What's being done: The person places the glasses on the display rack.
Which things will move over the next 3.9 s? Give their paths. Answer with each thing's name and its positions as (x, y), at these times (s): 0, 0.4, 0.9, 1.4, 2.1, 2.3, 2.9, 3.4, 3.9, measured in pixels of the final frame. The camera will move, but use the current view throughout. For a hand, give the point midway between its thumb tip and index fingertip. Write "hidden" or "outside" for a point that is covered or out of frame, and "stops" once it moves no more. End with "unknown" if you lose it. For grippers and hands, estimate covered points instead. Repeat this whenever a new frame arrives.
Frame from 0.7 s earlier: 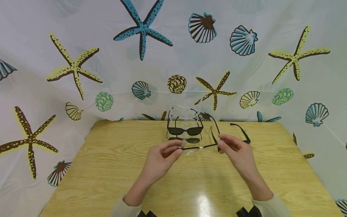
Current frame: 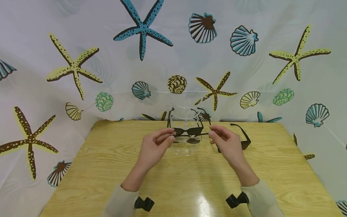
thin-framed clear-lens eyeglasses: (191, 136) (189, 132) (188, 128) (187, 124) stops
left hand: (165, 131) (164, 127) (163, 123) (163, 120) (162, 117) stops
right hand: (197, 128) (195, 124) (193, 121) (192, 118) (190, 116) stops

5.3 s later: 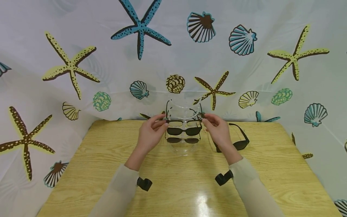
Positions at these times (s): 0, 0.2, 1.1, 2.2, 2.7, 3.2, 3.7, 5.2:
black thick-framed sunglasses: (235, 146) (235, 146) (235, 146) (232, 145) (232, 145) (232, 145) (232, 146) (236, 136)
left hand: (159, 119) (158, 123) (197, 141) (206, 139) (207, 140) (206, 141) (206, 140) (208, 128)
right hand: (192, 116) (197, 117) (225, 125) (232, 134) (231, 135) (231, 134) (230, 135) (235, 127)

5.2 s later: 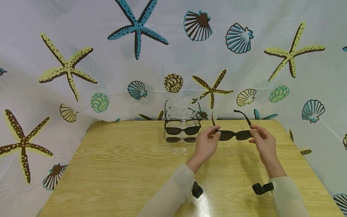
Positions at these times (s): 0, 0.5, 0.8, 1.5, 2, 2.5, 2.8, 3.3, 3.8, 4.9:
black thick-framed sunglasses: (235, 134) (234, 128) (233, 125) (232, 118) (225, 113) (216, 110) (209, 109) (196, 107) (188, 109) (184, 115)
left hand: (207, 127) (206, 121) (204, 118) (202, 112) (195, 107) (186, 104) (179, 103) (166, 102) (158, 104) (156, 109)
right hand: (234, 126) (233, 120) (233, 117) (233, 111) (228, 107) (219, 103) (212, 103) (201, 101) (193, 103) (189, 108)

